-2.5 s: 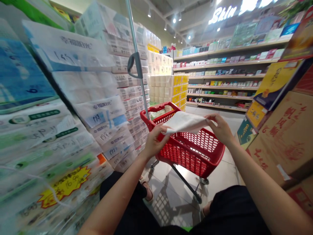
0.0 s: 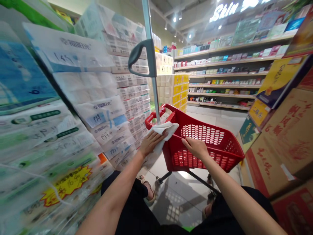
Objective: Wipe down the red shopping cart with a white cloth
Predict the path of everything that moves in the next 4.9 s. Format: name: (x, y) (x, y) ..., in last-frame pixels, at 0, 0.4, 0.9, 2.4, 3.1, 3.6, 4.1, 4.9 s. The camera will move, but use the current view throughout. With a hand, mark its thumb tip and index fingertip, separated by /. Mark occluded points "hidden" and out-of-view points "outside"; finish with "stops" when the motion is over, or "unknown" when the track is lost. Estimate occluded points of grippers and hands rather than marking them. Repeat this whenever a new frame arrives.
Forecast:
red shopping cart: (193, 141) (192, 139) (195, 139) (196, 139) (188, 137) (188, 138) (190, 139) (186, 136)
white cloth: (161, 137) (152, 138) (150, 135) (168, 141) (177, 150) (163, 134) (159, 126) (190, 147)
left hand: (157, 140)/(166, 134) (155, 130)/(155, 124) (155, 123)/(157, 127) (170, 127)/(173, 131) (180, 145)/(185, 139) (163, 126)/(170, 123) (160, 118)/(166, 115) (190, 153)/(195, 143)
right hand: (183, 140)/(188, 145) (179, 141)/(185, 144) (186, 141)/(190, 144) (182, 130)/(182, 134) (189, 131)/(188, 133) (191, 133)/(193, 136) (192, 134)/(193, 137) (197, 132)/(198, 135)

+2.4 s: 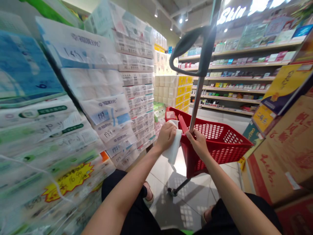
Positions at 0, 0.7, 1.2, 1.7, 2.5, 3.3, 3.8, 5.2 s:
red shopping cart: (203, 142) (195, 139) (195, 141) (197, 142) (192, 139) (185, 136) (191, 136) (194, 136)
white cloth: (173, 142) (182, 153) (168, 135) (163, 126) (196, 149) (165, 128) (179, 134) (189, 128)
left hand: (176, 129)/(178, 132) (186, 147)/(191, 141) (169, 127)/(176, 125) (165, 119)/(171, 116) (196, 156)/(201, 146) (164, 121)/(165, 118) (178, 119)/(176, 122) (191, 132)/(192, 127)
right hand: (188, 133)/(188, 136) (195, 134)/(194, 135) (198, 136)/(199, 139) (199, 137)/(199, 140) (204, 135)/(204, 138) (209, 127)/(211, 125) (191, 126)/(193, 122) (199, 127)/(200, 124)

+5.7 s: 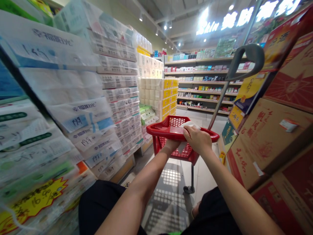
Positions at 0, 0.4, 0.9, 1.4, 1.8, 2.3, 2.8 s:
white cloth: (171, 129) (168, 128) (162, 127) (173, 140) (168, 141) (175, 146) (173, 147)
right hand: (184, 130)/(185, 127) (183, 130)/(184, 127) (182, 130)/(183, 126) (186, 130)/(186, 127) (184, 131)/(185, 122) (173, 132)/(175, 127) (170, 135)/(174, 132)

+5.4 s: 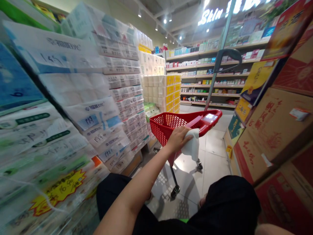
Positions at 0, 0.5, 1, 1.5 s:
white cloth: (192, 143) (191, 143) (191, 143) (179, 140)
left hand: (193, 136)/(193, 132) (193, 136)/(192, 133) (192, 136)/(192, 132) (182, 130)/(185, 129)

